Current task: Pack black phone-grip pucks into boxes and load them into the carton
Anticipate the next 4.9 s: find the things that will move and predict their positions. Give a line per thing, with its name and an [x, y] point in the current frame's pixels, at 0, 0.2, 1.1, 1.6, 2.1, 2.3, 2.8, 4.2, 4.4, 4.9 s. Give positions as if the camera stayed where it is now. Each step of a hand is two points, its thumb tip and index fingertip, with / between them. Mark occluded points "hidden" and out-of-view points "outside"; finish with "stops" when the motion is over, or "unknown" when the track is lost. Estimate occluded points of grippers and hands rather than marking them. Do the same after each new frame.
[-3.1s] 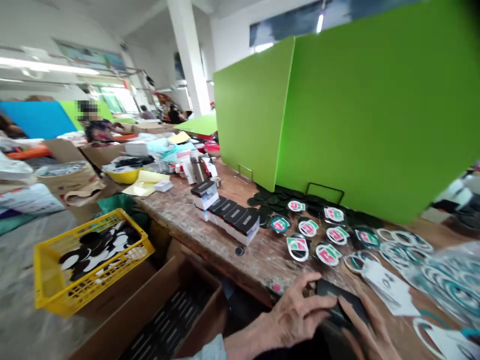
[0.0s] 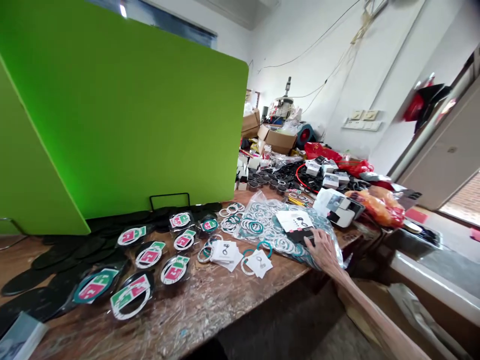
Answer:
black and white product box: [299, 227] [298, 227] outside outside [181, 340] [178, 341] [179, 341] outside outside outside
bagged phone-grip puck: [174, 271] [174, 271] [174, 271] [174, 271] [174, 271] [174, 271] [174, 271] [174, 271] [174, 271] [178, 282]
right hand: [306, 239]/[308, 232] [303, 233]/[313, 232] [244, 352]/[230, 327] outside [208, 318]/[179, 344] [194, 333]/[169, 347] [201, 325]/[179, 315] outside [173, 345]/[157, 319] [179, 302]/[174, 287]

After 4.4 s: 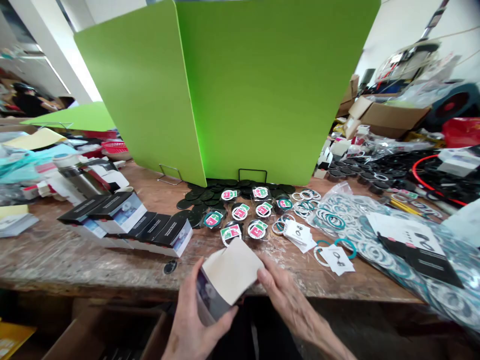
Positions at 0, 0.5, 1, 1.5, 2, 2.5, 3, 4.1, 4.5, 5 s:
black and white product box: [227, 280] [203, 286] [217, 289] [226, 304] [253, 254] [261, 257] stops
bagged phone-grip puck: [257, 230] [258, 233] [258, 269] [247, 298] [251, 255] [261, 257] stops
black round pad: hidden hidden hidden hidden hidden hidden hidden hidden [241, 182] [280, 205]
white instruction card: hidden hidden hidden hidden hidden [294, 235] [294, 233] [305, 224] [278, 195] [298, 199]
left hand: [227, 303]/[200, 264] [199, 294]/[189, 260] [213, 314]/[210, 259] [227, 336]/[229, 270] [264, 274]/[236, 254] [202, 213]/[205, 212] [212, 198]/[208, 194] [215, 192]/[212, 189] [235, 175]/[234, 178] [257, 232]/[254, 220]
right hand: [264, 273]/[254, 250] [259, 248]/[256, 236] [266, 286]/[253, 269] [252, 320]/[240, 286] [263, 275]/[250, 273] [302, 229]/[296, 221] [295, 230]/[295, 223] [313, 218]/[311, 218] [287, 193]/[287, 194] [290, 207]/[290, 203]

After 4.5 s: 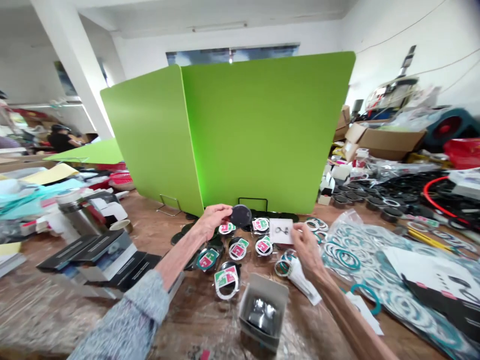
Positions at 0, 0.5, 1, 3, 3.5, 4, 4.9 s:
black and white product box: [263, 314] [263, 314] [266, 322] outside [64, 328] [68, 316] [68, 316]
black and white product box: [439, 288] [439, 288] [439, 288] hidden hidden [351, 338] outside
black round pad: [241, 216] [282, 249] [260, 312] hidden hidden hidden hidden
white instruction card: [281, 231] [302, 242] [262, 293] hidden hidden hidden hidden
left hand: [234, 209]/[234, 212] [256, 283]/[254, 265] [259, 324]/[250, 293] outside [49, 337]/[30, 334] outside/[253, 348] outside/[265, 326]
right hand: [290, 229]/[291, 230] [293, 253]/[293, 247] [288, 317]/[267, 296] unknown

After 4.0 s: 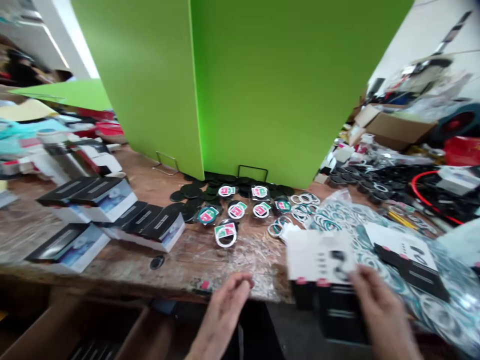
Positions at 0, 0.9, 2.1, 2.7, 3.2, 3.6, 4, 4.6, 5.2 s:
black and white product box: [326, 280] [272, 309] [258, 272] [259, 274] [244, 296] [228, 297] [156, 295] [167, 287] [203, 296]
bagged phone-grip puck: [225, 234] [225, 234] [225, 234] [225, 234] [225, 234] [225, 234] [225, 236] [228, 237] [232, 291]
left hand: [249, 288]/[247, 281] [269, 312]/[258, 268] [248, 288]/[242, 265] [255, 289]/[251, 261] [232, 267]/[230, 256] [229, 331]/[200, 265] [165, 306]/[139, 277] [164, 311]/[147, 268] [195, 329]/[207, 264]
right hand: [350, 278]/[343, 277] [291, 311]/[268, 288] [281, 278]/[267, 262] [267, 270]/[265, 262] [272, 331]/[263, 264] unknown

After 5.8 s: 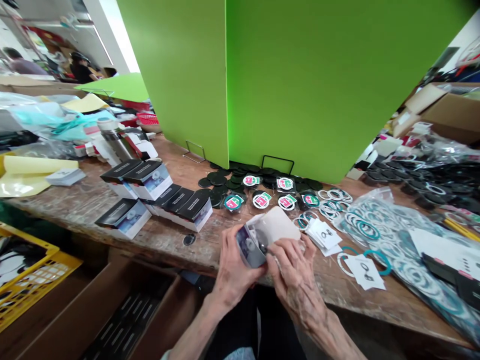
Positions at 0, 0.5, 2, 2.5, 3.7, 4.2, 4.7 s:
black and white product box: [261, 240] [273, 247] [286, 247] [287, 250] [289, 247] [290, 253] [289, 249]
bagged phone-grip puck: [259, 243] [271, 251] [285, 250] [286, 253] hidden hidden hidden
black round pad: hidden hidden [273, 184] [312, 224] [287, 246] hidden hidden
white instruction card: [323, 234] [323, 234] [316, 205] [331, 222] hidden hidden hidden
left hand: [264, 261]/[244, 229] [278, 269]/[261, 232] [275, 180]/[268, 182] [280, 239]/[276, 221] [276, 255]/[271, 234] [279, 260]/[279, 239] [274, 256]/[285, 248]
right hand: [274, 258]/[266, 251] [305, 260]/[292, 243] [330, 203]/[325, 207] [323, 228]/[317, 221] [311, 255]/[307, 234] [300, 266]/[298, 246] [301, 264]/[292, 245]

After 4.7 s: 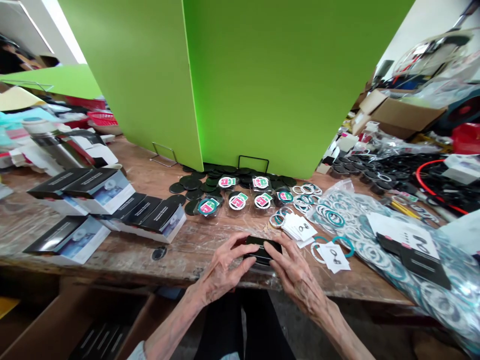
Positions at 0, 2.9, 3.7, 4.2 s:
black and white product box: [262, 251] [94, 241] stops
black and white product box: [407, 246] [268, 277] [271, 296] [252, 267]
left hand: [250, 260]/[260, 250] [251, 258]/[254, 251] [287, 309]/[274, 269] [240, 254]/[242, 247]
right hand: [277, 263]/[266, 246] [290, 272]/[292, 255] [280, 279]/[265, 266] [272, 267]/[255, 267]

